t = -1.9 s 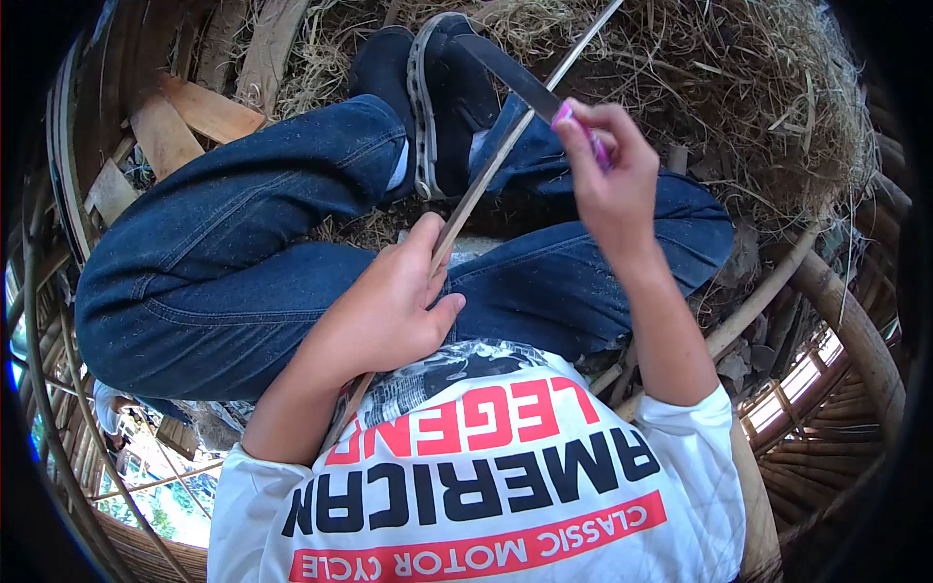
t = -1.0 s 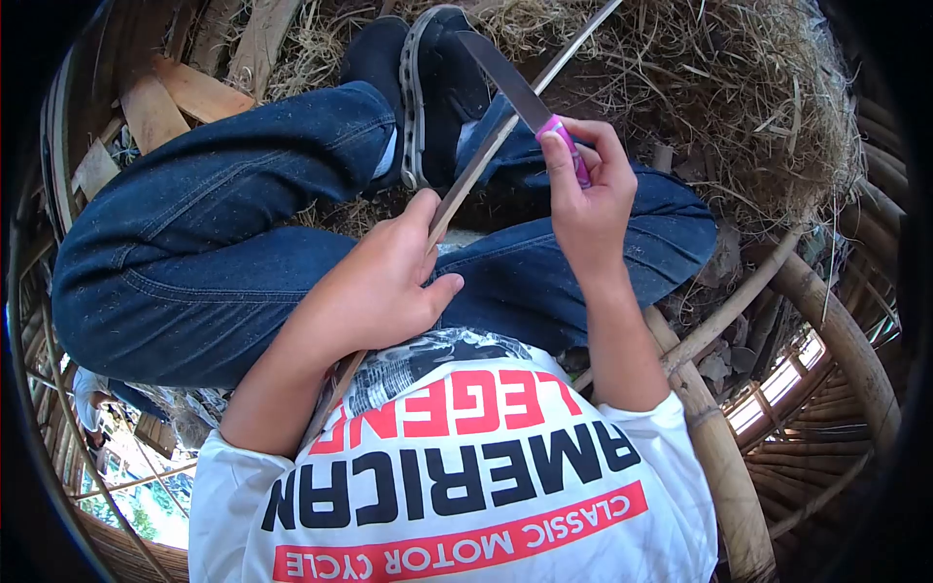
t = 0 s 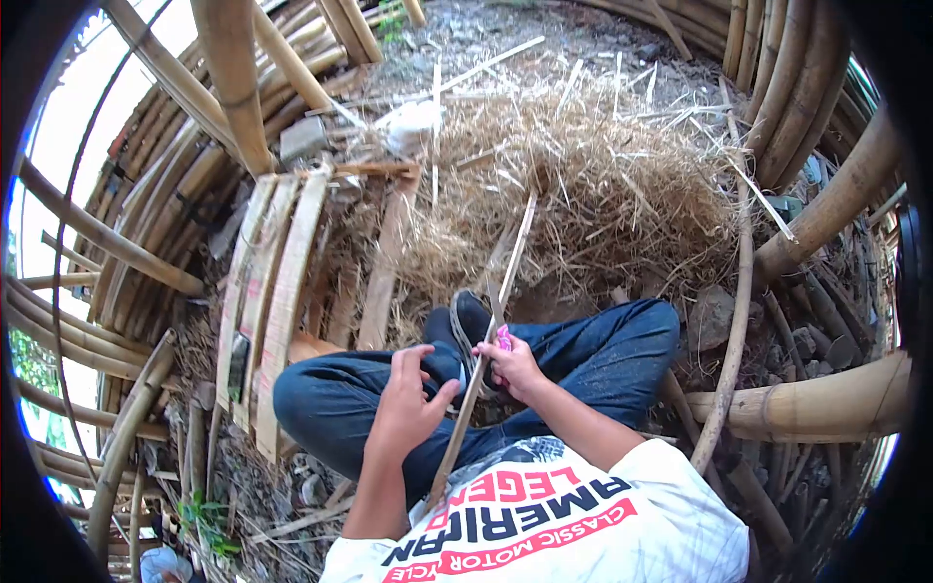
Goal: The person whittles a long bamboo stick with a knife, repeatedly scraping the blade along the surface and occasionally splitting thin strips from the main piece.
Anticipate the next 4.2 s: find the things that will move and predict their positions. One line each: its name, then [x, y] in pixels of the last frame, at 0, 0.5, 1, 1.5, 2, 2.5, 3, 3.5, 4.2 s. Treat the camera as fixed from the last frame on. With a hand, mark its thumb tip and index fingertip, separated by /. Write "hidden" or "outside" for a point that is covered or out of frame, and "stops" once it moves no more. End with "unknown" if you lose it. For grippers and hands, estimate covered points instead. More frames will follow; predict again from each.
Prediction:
long split bamboo stick: [491, 335] [519, 333] [540, 321] [547, 291] [569, 302] [615, 321] [589, 253] [543, 276] [515, 283]
knife with pink handle: [500, 324] [527, 338] [553, 315] [563, 271] [585, 281] [653, 286] [600, 245] [565, 266] [532, 278]
left hand: [452, 382]/[428, 346] outside unknown
right hand: [481, 340]/[485, 341] [503, 348]/[507, 353] [523, 336]/[535, 341] [541, 287]/[539, 295] [563, 302]/[570, 310] [611, 315]/[607, 312] [571, 266]/[568, 265] [567, 269]/[567, 279] [532, 277]/[541, 291]

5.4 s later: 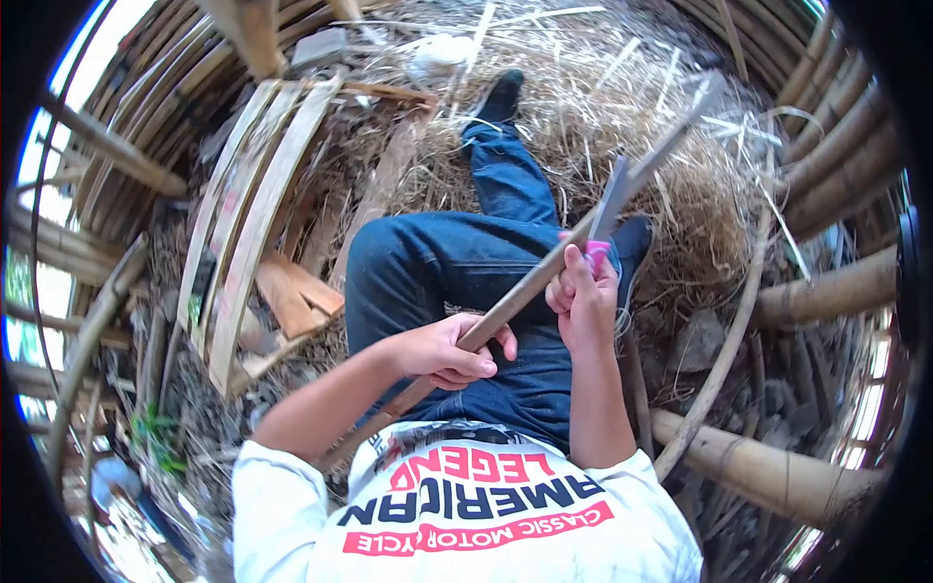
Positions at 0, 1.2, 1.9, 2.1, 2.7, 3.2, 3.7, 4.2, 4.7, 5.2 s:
long split bamboo stick: [536, 277] [521, 277] [487, 288] [493, 281] [486, 285] [480, 292] [482, 289] [484, 297] [488, 295] [505, 315]
knife with pink handle: [602, 233] [636, 190] [487, 292] [490, 294] [475, 304] [473, 306] [472, 305] [475, 316] [479, 320] [553, 250]
left hand: [496, 368]/[509, 353] [447, 354]/[439, 356] [441, 355]/[433, 364] [449, 351]/[440, 355] [452, 351]/[453, 355] [446, 351]/[450, 359] [448, 351]/[444, 365] [446, 363]/[444, 373] [446, 369]/[443, 379] [452, 384]/[449, 389]
right hand: [567, 244]/[558, 233] [641, 192]/[614, 191] [496, 296]/[504, 307] [492, 301]/[504, 313] [475, 309]/[485, 318] [472, 311]/[484, 320] [468, 314]/[489, 318] [471, 325]/[494, 320] [476, 327]/[503, 317] [545, 259]/[563, 268]

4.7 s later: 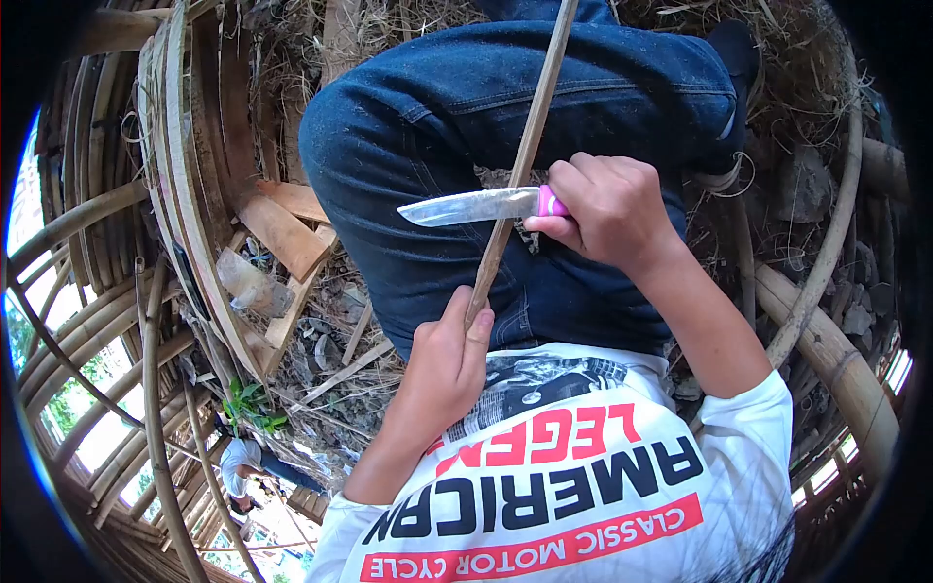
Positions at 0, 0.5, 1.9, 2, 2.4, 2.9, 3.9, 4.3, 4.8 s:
long split bamboo stick: [526, 152] [563, 178] [524, 142] [524, 142] [522, 153] [527, 157] [512, 161] [510, 160] [514, 170]
knife with pink handle: [520, 203] [629, 54] [510, 172] [518, 177] [523, 180] [526, 205] [515, 187] [514, 188] [529, 203]
left hand: [485, 303]/[485, 311] [500, 317]/[500, 321] [491, 260]/[492, 269] [490, 263]/[490, 273] [492, 263]/[493, 274] [500, 263]/[498, 273] [492, 255]/[492, 249] [494, 253]/[495, 250] [491, 261]/[492, 258]
right hand: [518, 220]/[561, 186] [622, 73]/[652, 87] [517, 192]/[549, 198] [523, 198]/[554, 200] [527, 199]/[558, 197] [542, 196]/[562, 212] [539, 198]/[554, 196] [537, 201]/[548, 197] [549, 210]/[564, 213]

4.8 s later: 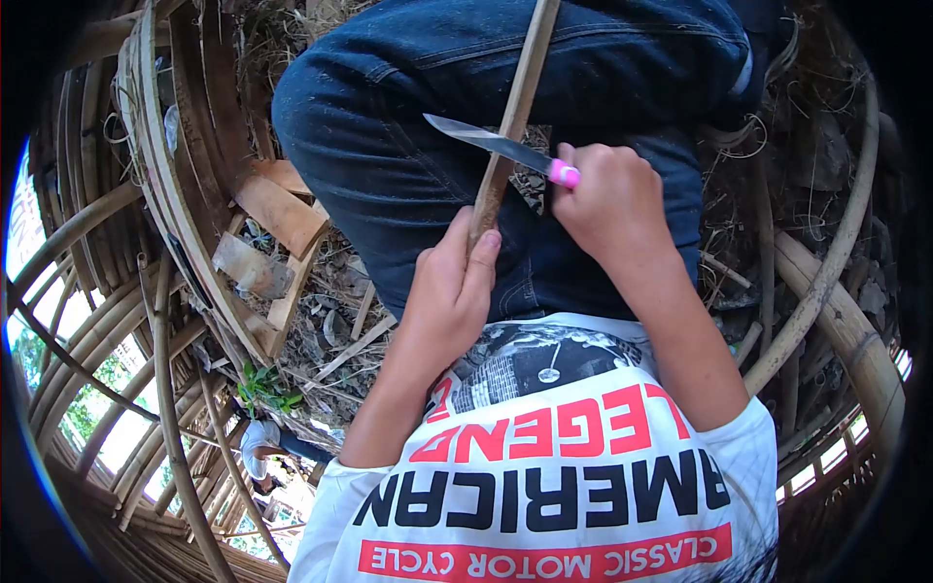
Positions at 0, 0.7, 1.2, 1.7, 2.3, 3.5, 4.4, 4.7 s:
long split bamboo stick: [513, 124] [509, 115] [497, 105] [478, 51] [451, 31] outside outside outside
knife with pink handle: [534, 160] [522, 142] [511, 129] [501, 100] [482, 82] [514, 71] outside [490, 1]
left hand: [493, 226]/[494, 222] [497, 218]/[502, 215] [478, 215]/[488, 222] [467, 220]/[472, 226] [441, 225]/[452, 229] [457, 267]/[457, 263] [446, 261]/[437, 252] [430, 245]/[424, 240]
right hand: [556, 167]/[573, 171] [540, 134]/[560, 148] [533, 112]/[556, 125] [533, 41]/[563, 78] [511, 4]/[544, 38] [554, 17]/[593, 63] outside outside

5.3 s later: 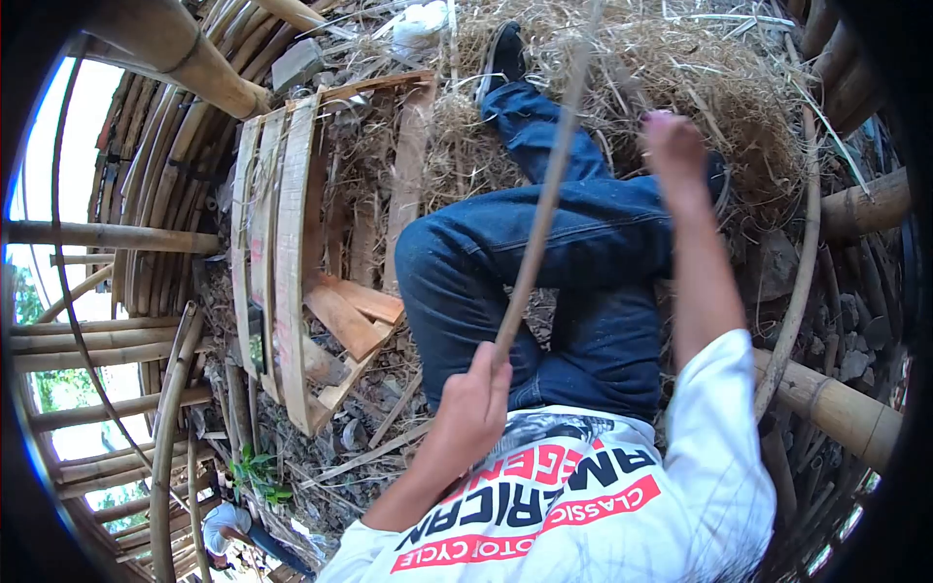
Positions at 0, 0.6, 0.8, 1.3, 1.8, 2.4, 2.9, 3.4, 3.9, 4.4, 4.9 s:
long split bamboo stick: [542, 222] [504, 206] [518, 220] [522, 229] [535, 232] [579, 246] [569, 247] [587, 253] [582, 268] [570, 266] [568, 254]
knife with pink handle: [641, 105] [618, 202] [549, 251] [517, 262] [535, 258] [552, 293] [545, 324] [530, 364] [536, 365] [557, 325] [544, 330]
left hand: [505, 360]/[503, 358] [471, 331]/[477, 349] [478, 341]/[482, 359] [480, 338]/[477, 363] [498, 370]/[498, 374] [514, 379]/[514, 401] [525, 390]/[523, 387] [528, 386]/[535, 375] [526, 388]/[527, 377] [519, 391]/[517, 389] [521, 390]/[520, 391]
right hand: [652, 115]/[655, 136] [598, 196]/[617, 220] [548, 259]/[568, 264] [525, 270]/[538, 280] [543, 259]/[562, 268] [551, 310]/[571, 306] [547, 340]/[572, 332] [534, 376]/[565, 366] [538, 377]/[573, 359] [561, 333]/[601, 312] [545, 343]/[576, 327]

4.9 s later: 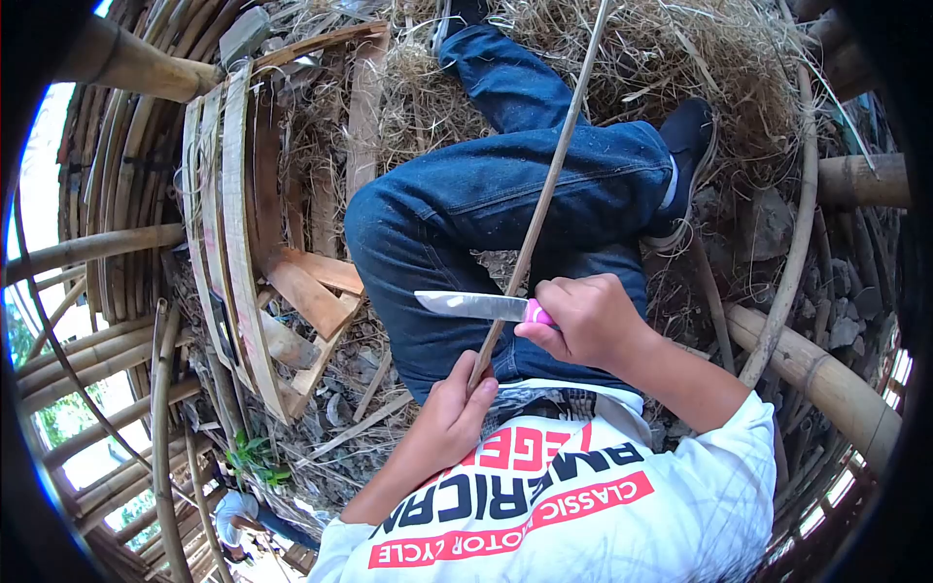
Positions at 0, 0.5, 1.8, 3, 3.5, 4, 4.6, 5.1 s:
long split bamboo stick: [539, 216] [536, 225] [548, 228] [558, 236] [538, 219] [537, 212] [555, 205] [548, 209]
knife with pink handle: [513, 309] [543, 248] [502, 304] [515, 331] [561, 228] [515, 260] [582, 143] [531, 276]
left hand: [491, 378]/[490, 376] [495, 384]/[491, 383] [502, 377]/[497, 385] [525, 432]/[509, 389] [518, 434]/[496, 394] [511, 426]/[494, 391] [520, 419]/[500, 389] [494, 445]/[482, 400]
right hand: [514, 326]/[551, 303] [541, 266]/[578, 243] [506, 324]/[527, 301] [532, 309]/[551, 308] [578, 191]/[586, 201] [537, 225]/[552, 226] [603, 146]/[608, 161] [546, 279]/[559, 275]

